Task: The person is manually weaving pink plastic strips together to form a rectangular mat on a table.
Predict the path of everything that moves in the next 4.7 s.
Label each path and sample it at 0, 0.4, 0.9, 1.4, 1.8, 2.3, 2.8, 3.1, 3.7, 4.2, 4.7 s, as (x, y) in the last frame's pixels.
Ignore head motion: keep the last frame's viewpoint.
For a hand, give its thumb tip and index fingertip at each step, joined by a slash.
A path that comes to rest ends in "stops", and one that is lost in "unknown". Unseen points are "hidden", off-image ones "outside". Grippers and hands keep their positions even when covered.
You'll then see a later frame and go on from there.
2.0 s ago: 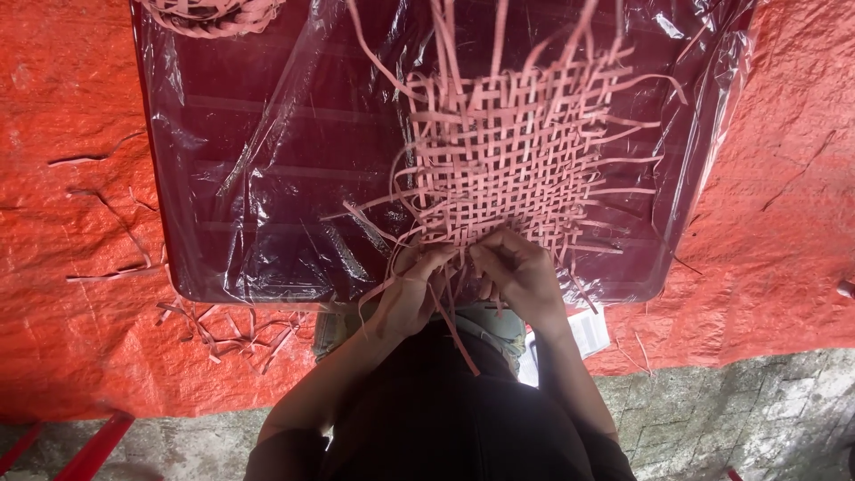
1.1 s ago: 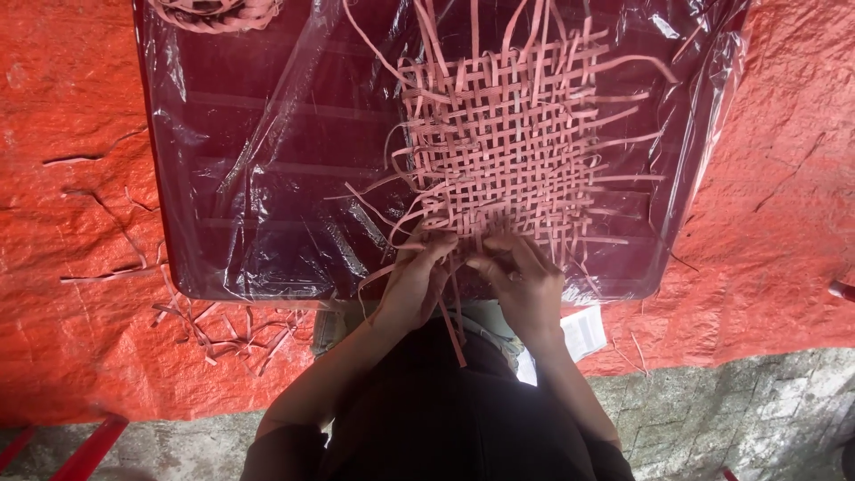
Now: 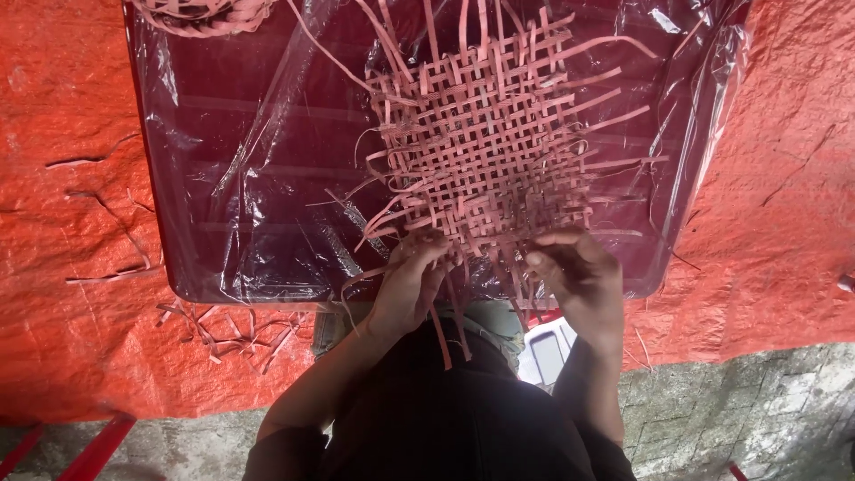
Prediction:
pink woven strip mat: (481, 147) (481, 141) (471, 146) (472, 148) (476, 153) (469, 151) (469, 150) (471, 150) (464, 146) stops
left hand: (445, 242)/(441, 242) (435, 241)/(439, 230) (435, 249)/(441, 224) (447, 253)/(454, 235) (455, 250)/(459, 225) (452, 254)/(457, 235) (455, 256)/(449, 226) (396, 249)/(442, 237) (448, 257)/(448, 223) (451, 255)/(447, 227) (452, 248)/(448, 224)
right hand: (535, 256)/(537, 243) (505, 272)/(490, 259) (480, 280)/(474, 273) (487, 268)/(483, 265) (503, 272)/(495, 268) (488, 262)/(481, 261) (493, 254)/(486, 256) (487, 240)/(483, 243) (476, 248)/(485, 241) (488, 253)/(489, 243) (493, 242)/(493, 230)

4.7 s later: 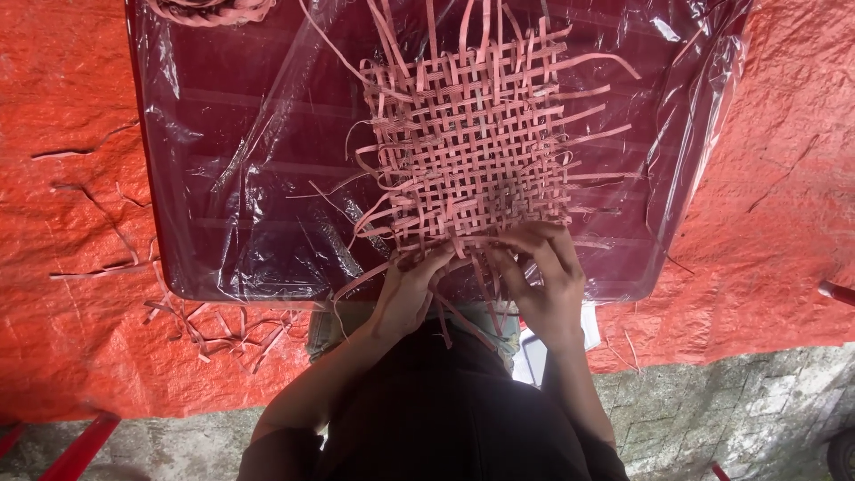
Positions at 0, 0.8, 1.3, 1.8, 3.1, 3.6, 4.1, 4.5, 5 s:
left hand: (456, 249)/(451, 225) (448, 259)/(450, 251) (461, 257)/(451, 238) (452, 265)/(472, 249) (430, 262)/(457, 254) (467, 255)/(452, 245) (463, 259)/(452, 239) (460, 247)/(446, 228) (434, 263)/(445, 243)
right hand: (499, 244)/(499, 232) (477, 263)/(485, 261) (479, 267)/(485, 264) (488, 268)/(489, 265) (482, 255)/(489, 263) (482, 258)/(485, 261) (475, 261)/(479, 263) (475, 253)/(488, 257) (481, 265)/(490, 263)

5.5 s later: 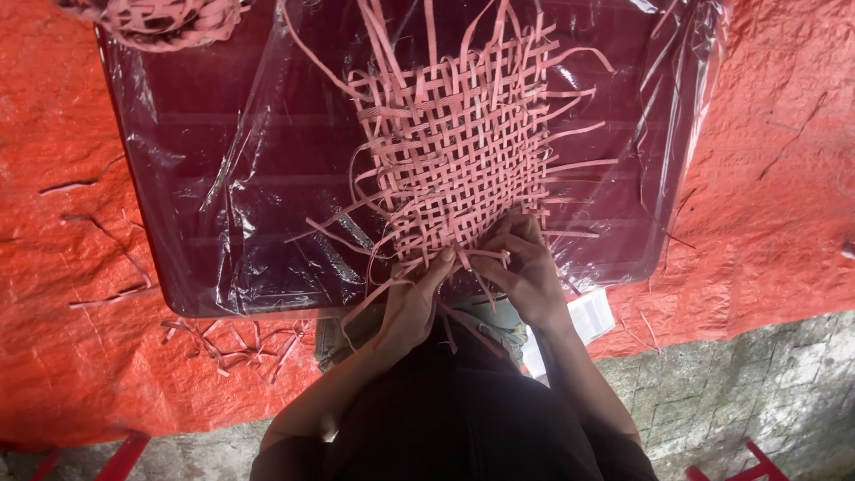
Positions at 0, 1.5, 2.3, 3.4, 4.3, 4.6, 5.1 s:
pink woven strip mat: (457, 156) (421, 141) (426, 144) (430, 146) (421, 154) (424, 167) (428, 169)
left hand: (449, 265)/(437, 249) (425, 243)/(424, 228) (412, 261)/(414, 234) (399, 271)/(415, 250) (406, 282)/(423, 266) (411, 294)/(414, 267) (430, 287)/(444, 256)
right hand: (472, 264)/(480, 262) (503, 247)/(509, 230) (476, 270)/(475, 265) (468, 275)/(461, 268) (476, 252)/(473, 253) (486, 249)/(481, 256) (479, 260)/(484, 270)

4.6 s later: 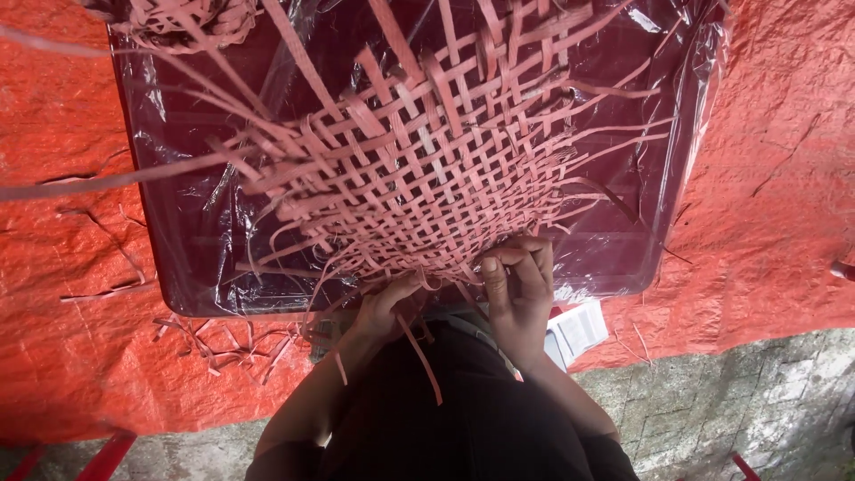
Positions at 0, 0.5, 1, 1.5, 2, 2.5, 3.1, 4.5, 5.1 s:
pink woven strip mat: (430, 171) (436, 174) (432, 168) (438, 164) (446, 170) (416, 139) (402, 135) (389, 145) (399, 150)
left hand: (411, 297)/(415, 270) (432, 291)/(448, 260) (432, 293)/(444, 270) (433, 282)/(438, 275) (440, 285)/(442, 274) (405, 258)/(412, 229) (372, 239)/(397, 213) (416, 255)/(437, 230) (415, 254)/(437, 231)
right hand: (492, 255)/(486, 261) (484, 265)/(489, 275) (489, 259)/(492, 273) (496, 258)/(492, 262) (492, 258)/(495, 264) (535, 256)/(537, 246) (487, 274)/(477, 266) (496, 254)/(483, 246) (446, 251)/(442, 255)

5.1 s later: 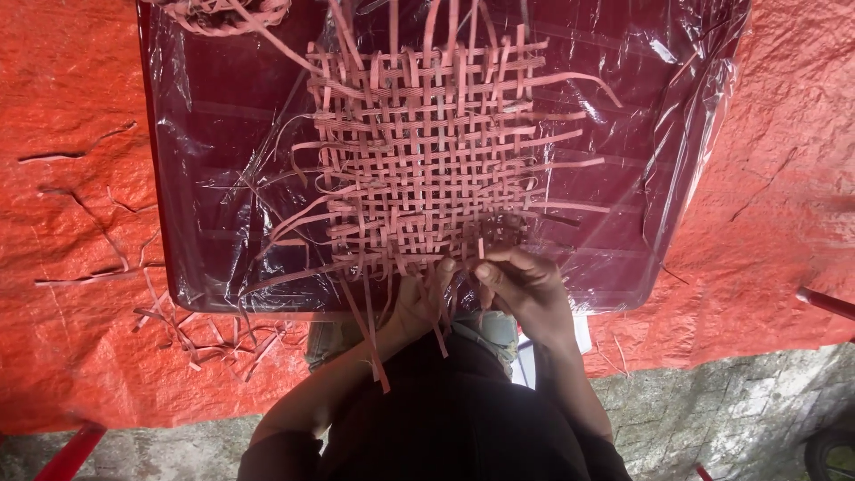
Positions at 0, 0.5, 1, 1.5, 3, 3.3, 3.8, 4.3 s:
pink woven strip mat: (426, 160) (433, 160) (433, 158) (431, 160) (449, 169) (444, 170) (431, 172) (431, 166)
left hand: (428, 263)/(450, 242) (425, 265)/(449, 246) (423, 268)/(447, 251) (421, 269)/(447, 255) (432, 272)/(452, 261) (430, 272)/(448, 260) (431, 275)/(447, 264) (435, 278)/(450, 268)
right hand: (479, 267)/(473, 271) (475, 269)/(466, 283) (472, 268)/(460, 279) (471, 267)/(459, 280) (477, 258)/(499, 237) (480, 226)/(481, 226) (493, 185)/(490, 188) (522, 217)/(532, 195)

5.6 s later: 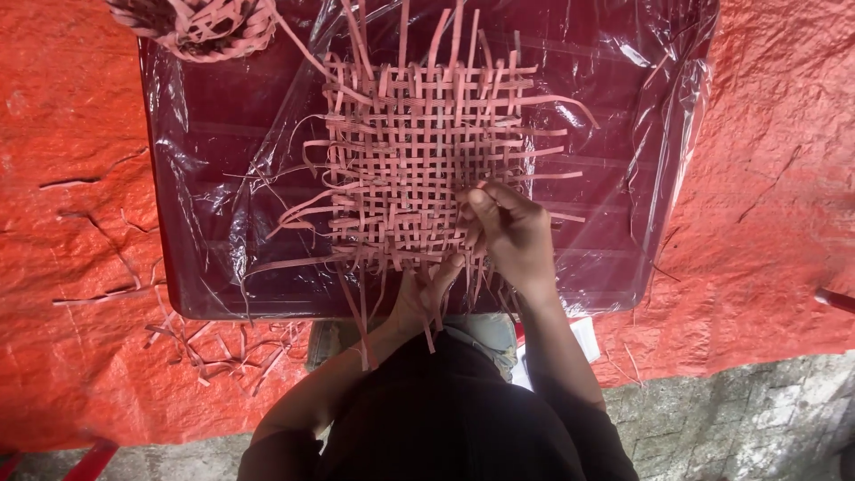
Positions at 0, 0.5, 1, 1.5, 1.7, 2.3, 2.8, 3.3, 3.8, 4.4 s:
pink woven strip mat: (425, 168) (425, 170) (421, 175) (420, 169) (414, 171) (401, 161) (395, 165) (394, 170) (388, 187) (397, 184)
left hand: (439, 266)/(449, 258) (443, 265)/(451, 257) (447, 257)/(455, 250) (437, 269)/(445, 262) (436, 272)/(444, 267) (433, 262)/(438, 258) (433, 258)/(433, 249) (441, 281)/(448, 265) (411, 277)/(418, 284) (444, 284)/(451, 282)
right hand: (479, 193)/(461, 205) (469, 215)/(471, 232) (448, 209)/(456, 216) (448, 224)/(466, 206) (487, 277)/(494, 264) (448, 310)/(453, 293) (459, 296)/(451, 292) (459, 303)/(464, 289) (465, 309)/(464, 300) (467, 295)/(467, 288)

